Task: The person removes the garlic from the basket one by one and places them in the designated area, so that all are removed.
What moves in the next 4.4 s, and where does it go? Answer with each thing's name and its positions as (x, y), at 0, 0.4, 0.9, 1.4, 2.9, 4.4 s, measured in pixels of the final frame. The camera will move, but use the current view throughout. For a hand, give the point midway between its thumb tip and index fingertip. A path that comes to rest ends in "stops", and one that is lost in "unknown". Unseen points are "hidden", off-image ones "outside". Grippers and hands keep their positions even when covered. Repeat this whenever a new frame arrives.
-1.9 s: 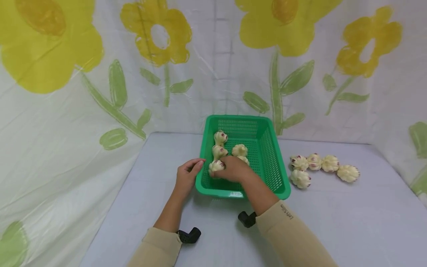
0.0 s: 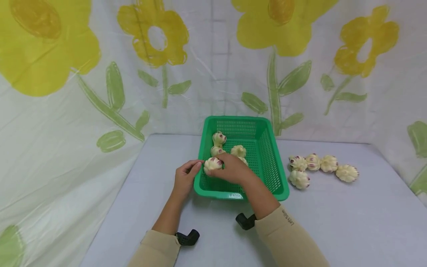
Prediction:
white garlic bulb with purple streaks: (213, 165) (213, 163) (223, 162) (256, 157) (326, 173) (319, 177)
right hand: (207, 168) (206, 164) (217, 161) (252, 156) (326, 170) (319, 173)

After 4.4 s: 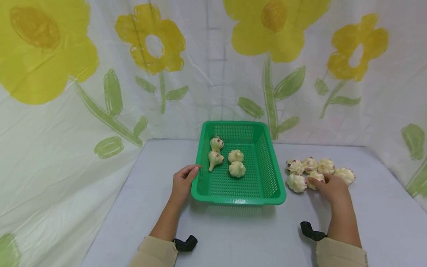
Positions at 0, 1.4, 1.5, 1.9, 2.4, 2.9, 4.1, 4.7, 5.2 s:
right hand: (316, 176) (314, 175) (315, 175) (319, 171) (304, 158) (260, 161) (236, 169) (235, 174) (237, 176)

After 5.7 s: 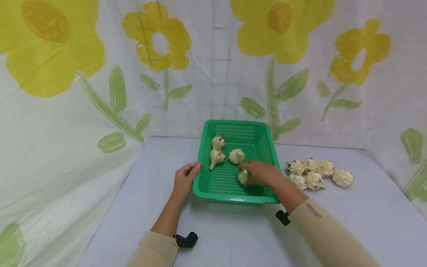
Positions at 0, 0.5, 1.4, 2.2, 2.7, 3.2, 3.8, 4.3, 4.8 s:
white garlic bulb with purple streaks: (244, 177) (245, 175) (244, 172) (242, 164) (244, 160) (248, 156) (246, 157) (247, 159) (258, 150)
right hand: (239, 179) (240, 176) (240, 171) (237, 165) (238, 162) (242, 157) (240, 157) (240, 159) (253, 148)

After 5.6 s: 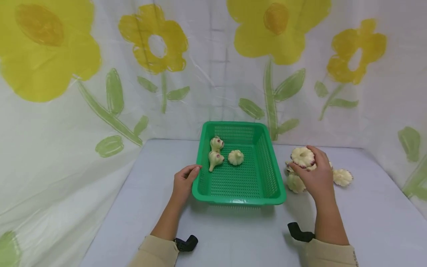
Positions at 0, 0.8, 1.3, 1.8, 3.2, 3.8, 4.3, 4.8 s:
white garlic bulb with purple streaks: (303, 156) (337, 179) (334, 182) (335, 182) (336, 183) (335, 187) stops
right hand: (296, 155) (331, 178) (331, 181) (332, 181) (332, 180) (332, 172) (300, 160) (271, 163)

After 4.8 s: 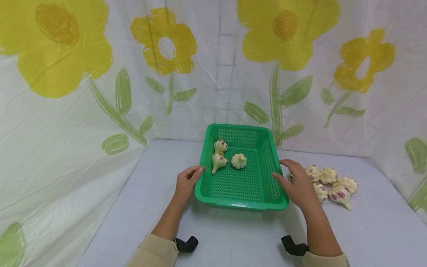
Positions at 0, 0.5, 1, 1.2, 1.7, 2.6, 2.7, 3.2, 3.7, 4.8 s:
white garlic bulb with purple streaks: (239, 161) (239, 161) (239, 161) (239, 161) (239, 161) (240, 161) (240, 161) (239, 160) (237, 153) (240, 126)
right hand: (274, 168) (255, 178) (234, 163) (228, 140) (230, 129) (234, 153) (234, 154) (233, 158) (231, 153) (236, 123)

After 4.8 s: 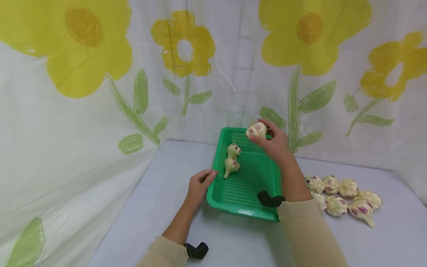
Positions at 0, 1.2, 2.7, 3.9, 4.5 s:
white garlic bulb with purple streaks: (257, 131) (343, 181) (394, 217) (392, 218) (390, 217)
right hand: (252, 128) (338, 173) (390, 210) (387, 208) (385, 207)

